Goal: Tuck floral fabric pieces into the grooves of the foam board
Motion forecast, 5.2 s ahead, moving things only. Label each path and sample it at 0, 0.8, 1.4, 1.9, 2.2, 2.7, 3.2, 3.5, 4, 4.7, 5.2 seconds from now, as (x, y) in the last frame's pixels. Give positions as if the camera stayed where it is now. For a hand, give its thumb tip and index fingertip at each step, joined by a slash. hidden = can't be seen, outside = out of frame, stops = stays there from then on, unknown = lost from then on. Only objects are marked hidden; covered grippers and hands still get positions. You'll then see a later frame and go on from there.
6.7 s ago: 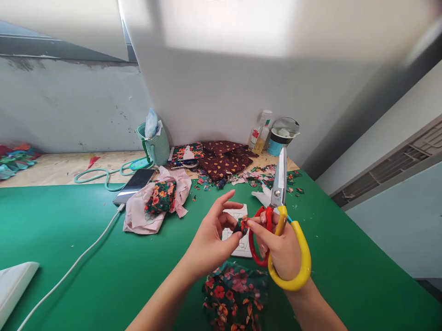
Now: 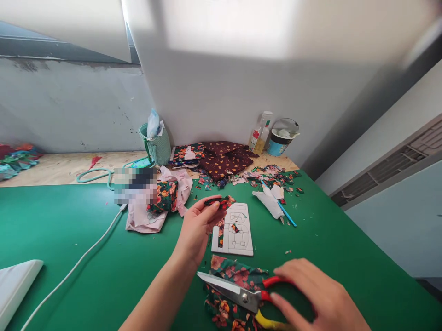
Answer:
small floral fabric strip: (222, 202) (211, 200) (206, 192) (209, 192) (206, 191) (215, 216) (215, 217) (215, 218) (215, 218) (223, 211) (229, 214)
white grooved foam board: (232, 229) (232, 229) (237, 208) (240, 207) (240, 204) (242, 199) (238, 205) (243, 196) (241, 200) (234, 225) (233, 233)
left hand: (223, 202)/(220, 197) (212, 199)/(210, 194) (206, 193)/(203, 186) (207, 193)/(204, 186) (205, 193)/(201, 185) (217, 208)/(213, 209) (217, 206)/(218, 202) (215, 207)/(213, 206) (216, 209)/(211, 213) (222, 210)/(223, 207) (232, 211)/(227, 206)

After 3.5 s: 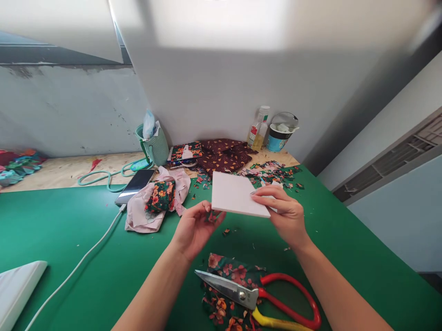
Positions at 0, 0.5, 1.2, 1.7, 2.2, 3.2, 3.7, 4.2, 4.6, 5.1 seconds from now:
small floral fabric strip: (211, 217) (210, 218) (218, 211) (225, 213) (229, 206) (231, 205) (230, 208) (232, 204) (233, 207) (232, 209)
white grooved foam board: (236, 195) (235, 199) (231, 223) (230, 232) stops
left hand: (211, 206)/(209, 206) (211, 208)/(206, 213) (217, 209)/(219, 206) (228, 210)/(224, 205) (229, 206)/(227, 204) (225, 204)/(225, 206) (229, 203)/(233, 207) (226, 203)/(226, 207) (223, 205)/(223, 209) (223, 207)/(223, 209)
right hand: (258, 205)/(248, 202) (255, 204)/(250, 197) (241, 208)/(240, 194) (237, 208)/(234, 200) (236, 209)/(235, 199) (240, 203)/(241, 200) (237, 207)/(235, 195) (238, 203)/(237, 202) (240, 204)/(244, 207) (240, 206)/(242, 209)

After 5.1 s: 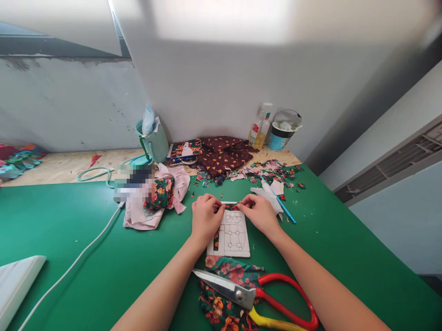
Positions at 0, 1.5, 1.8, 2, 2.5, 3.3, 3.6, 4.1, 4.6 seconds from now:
glue tube wrapped in white cloth: (269, 198) (267, 197) (265, 198) (262, 198) (275, 191) (245, 220) (238, 226) (253, 192) (253, 185)
blue pencil: (284, 208) (276, 201) (271, 194) (268, 189) (271, 194) (276, 202) stops
left hand: (222, 205)/(222, 208) (205, 203)/(208, 194) (206, 203)/(209, 194) (207, 203)/(210, 195) (207, 203)/(211, 196) (226, 204)/(224, 199) (229, 207)/(229, 206) (201, 194)/(203, 193) (208, 196)/(208, 195)
right hand: (239, 205)/(241, 207) (274, 200)/(273, 196) (274, 204)/(270, 199) (269, 205)/(267, 201) (270, 194)/(271, 195) (239, 222)/(233, 216) (230, 233)/(227, 227) (244, 192)/(245, 191) (242, 188)/(245, 186)

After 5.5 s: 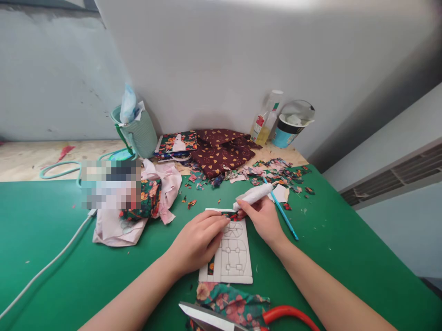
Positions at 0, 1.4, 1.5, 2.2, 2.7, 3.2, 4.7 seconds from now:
right hand: (237, 199)/(244, 198) (234, 204)/(240, 202) (233, 205)/(239, 203) (231, 205)/(238, 205) (231, 206)/(238, 210) (233, 203)/(238, 204) (235, 204)/(242, 206)

